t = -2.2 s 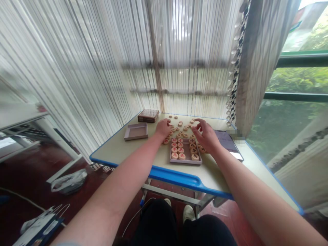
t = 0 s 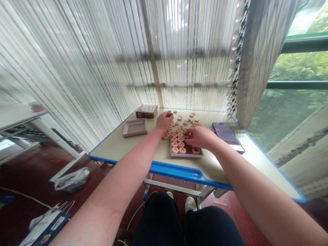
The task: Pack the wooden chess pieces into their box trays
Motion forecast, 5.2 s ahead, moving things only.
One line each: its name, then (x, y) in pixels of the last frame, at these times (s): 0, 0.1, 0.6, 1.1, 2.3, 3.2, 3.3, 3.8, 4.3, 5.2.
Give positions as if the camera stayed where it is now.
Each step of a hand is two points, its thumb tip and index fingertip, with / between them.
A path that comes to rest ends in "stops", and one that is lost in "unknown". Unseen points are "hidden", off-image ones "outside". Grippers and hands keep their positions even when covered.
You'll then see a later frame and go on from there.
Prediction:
round wooden chess piece: hidden hidden hidden hidden (177, 128) (185, 123) (186, 124) (186, 133) stops
left hand: (173, 117)/(173, 115) (173, 117)/(173, 116) (174, 118)/(174, 118) (181, 118)/(181, 128) (178, 128)/(177, 126) (187, 125)/(186, 120) (187, 124)/(186, 118) (175, 119)/(175, 115) (174, 121)/(175, 117) (167, 122)/(170, 117)
right hand: (187, 141)/(185, 137) (186, 140)/(185, 138) (186, 138)/(186, 136) (186, 137)/(186, 135) (187, 132)/(188, 130) (187, 128)/(186, 122) (188, 127)/(187, 122) (186, 134)/(187, 132) (185, 136)/(187, 133) (189, 132)/(190, 130)

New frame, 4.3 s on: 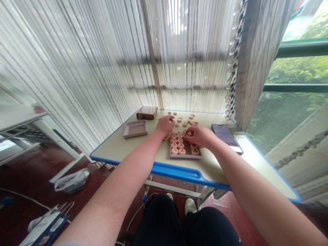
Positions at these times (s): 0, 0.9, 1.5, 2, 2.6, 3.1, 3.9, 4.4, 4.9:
left hand: (174, 121)/(175, 118) (167, 123)/(170, 118) (170, 125)/(174, 125) (170, 126)/(174, 124) (171, 127)/(175, 126) (164, 123)/(168, 121) (166, 122)/(166, 119) (165, 122)/(167, 121) (166, 124)/(169, 122)
right hand: (184, 137)/(186, 134) (188, 132)/(190, 131) (212, 128)/(207, 124) (211, 129)/(208, 123) (208, 128)/(206, 125) (200, 128)/(196, 125) (198, 128)/(192, 126) stops

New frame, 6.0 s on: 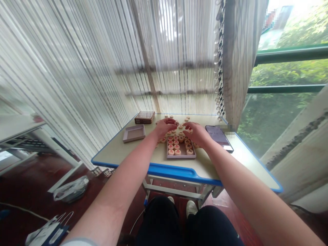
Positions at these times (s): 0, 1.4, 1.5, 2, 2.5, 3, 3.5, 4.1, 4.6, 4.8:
round wooden chess piece: (177, 124) (183, 143) (183, 143) (181, 146) (181, 147) (182, 147) (182, 146) hidden hidden hidden
left hand: (177, 125)/(175, 122) (169, 124)/(169, 122) (169, 125)/(169, 123) (169, 125)/(169, 124) (169, 125)/(169, 124) (169, 125)/(170, 124) (170, 124)/(170, 125) (169, 124)/(169, 125) stops
right hand: (185, 131)/(183, 125) (183, 146)/(185, 143) (182, 145)/(184, 142) (182, 147)/(186, 145) (183, 148)/(188, 148) (185, 148)/(184, 149) (184, 148)/(183, 147) (183, 144)/(182, 144) (186, 136)/(187, 136) (188, 140)/(188, 139)

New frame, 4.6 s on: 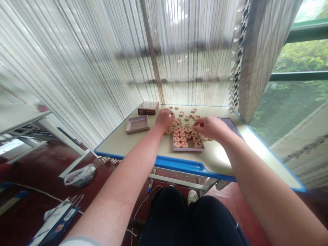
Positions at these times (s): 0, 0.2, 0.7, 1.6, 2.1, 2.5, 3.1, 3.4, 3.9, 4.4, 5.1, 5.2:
left hand: (173, 116)/(173, 116) (173, 116)/(173, 117) (173, 117)/(173, 117) (170, 120)/(174, 116) (169, 120)/(173, 119) (173, 120)/(176, 119) (176, 121)/(178, 122) stops
right hand: (194, 129)/(194, 129) (196, 133)/(195, 132) (196, 128)/(196, 128) (195, 118)/(197, 120) (201, 120)/(200, 120) (205, 124)/(202, 121) (200, 128)/(200, 128) (199, 129)/(200, 128) (196, 127)/(195, 124) (190, 138)/(188, 139) (191, 133)/(188, 133) (192, 131)/(189, 131)

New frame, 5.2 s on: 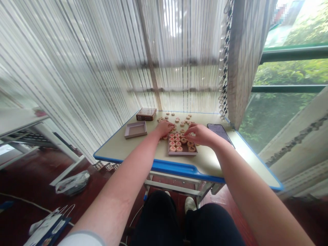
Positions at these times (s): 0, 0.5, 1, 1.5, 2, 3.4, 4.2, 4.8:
round wooden chess piece: hidden (174, 128) (182, 126) (183, 123) (185, 142) (186, 148) stops
left hand: (173, 127)/(174, 125) (174, 129)/(174, 126) (181, 127)/(181, 124) (181, 122)/(181, 121) (172, 122)/(172, 121) (171, 120)/(172, 120) (179, 127)/(179, 129) (178, 129)/(178, 130)
right hand: (186, 136)/(184, 136) (186, 132)/(184, 130) (185, 129)/(184, 125) (186, 127)/(185, 123) (188, 143)/(186, 141) (188, 149)/(184, 149) (200, 132)/(197, 130) (196, 137)/(194, 137)

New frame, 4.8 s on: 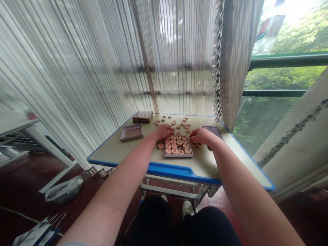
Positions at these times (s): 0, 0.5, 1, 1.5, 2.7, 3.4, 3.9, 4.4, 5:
round wooden chess piece: hidden hidden hidden hidden hidden hidden hidden (171, 132) (174, 126)
left hand: (174, 131)/(174, 132) (171, 130)/(174, 130) (168, 129)/(173, 129) (169, 129)/(172, 128) (167, 126)/(170, 127) (167, 126)/(170, 126) (169, 128)/(170, 128) (174, 132)/(171, 131) (174, 128)/(175, 122)
right hand: (192, 139)/(190, 138) (191, 137)/(191, 137) (192, 137)/(189, 134) (191, 136)/(190, 131) (181, 149)/(184, 148) (182, 147)/(183, 148) (182, 143)/(180, 145) (184, 135)/(184, 133) (184, 133)/(182, 130)

